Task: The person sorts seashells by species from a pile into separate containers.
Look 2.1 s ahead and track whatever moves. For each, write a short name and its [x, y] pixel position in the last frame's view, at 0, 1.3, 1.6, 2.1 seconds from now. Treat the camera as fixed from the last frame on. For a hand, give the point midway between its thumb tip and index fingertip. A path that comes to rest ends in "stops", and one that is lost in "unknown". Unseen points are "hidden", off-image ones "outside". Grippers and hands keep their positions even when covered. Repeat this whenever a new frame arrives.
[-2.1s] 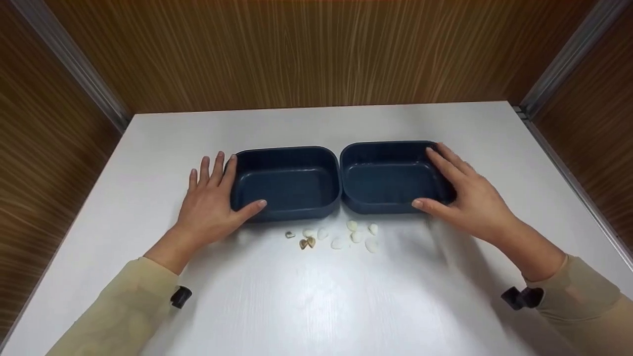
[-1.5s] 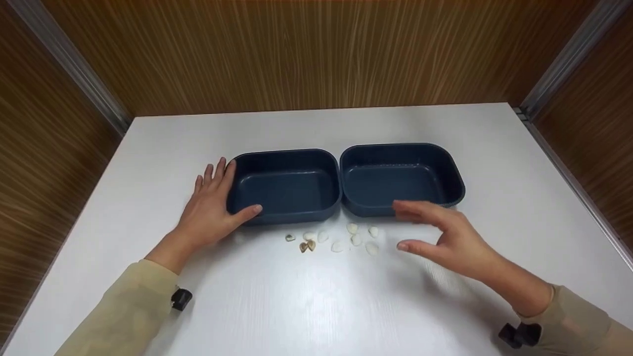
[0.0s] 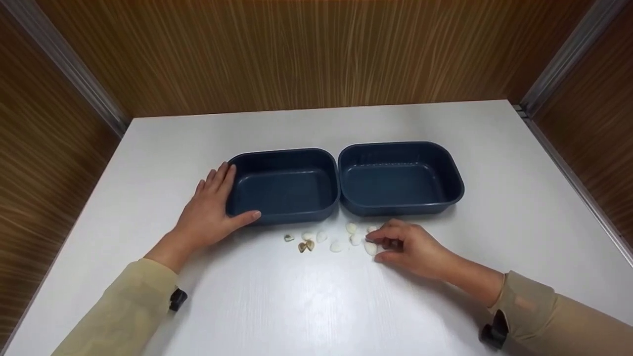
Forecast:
white seashell: [371, 248] [371, 252] [364, 253] [310, 196]
right hand: [376, 247] [377, 252] [370, 251] [320, 200]

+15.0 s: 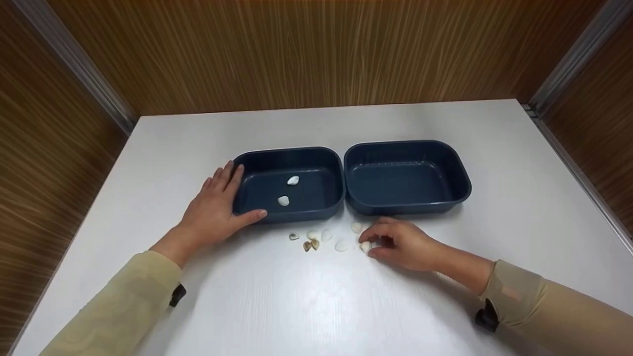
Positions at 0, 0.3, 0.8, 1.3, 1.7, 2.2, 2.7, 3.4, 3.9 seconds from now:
white seashell: [365, 246] [366, 246] [368, 247] [367, 248] [368, 249] [369, 252] [370, 251] [338, 215] [303, 185]
right hand: [370, 246] [371, 246] [373, 247] [374, 246] [375, 248] [376, 251] [378, 252] [345, 216] [312, 185]

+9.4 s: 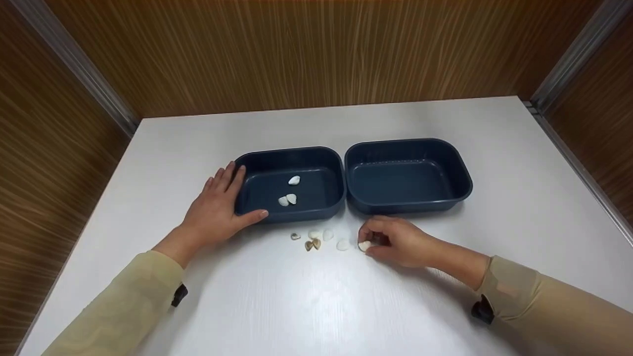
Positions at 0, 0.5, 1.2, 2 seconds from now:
cream-white seashell: [365, 245] [364, 245] [368, 248] [337, 206]
right hand: [370, 244] [371, 245] [374, 247] [344, 212]

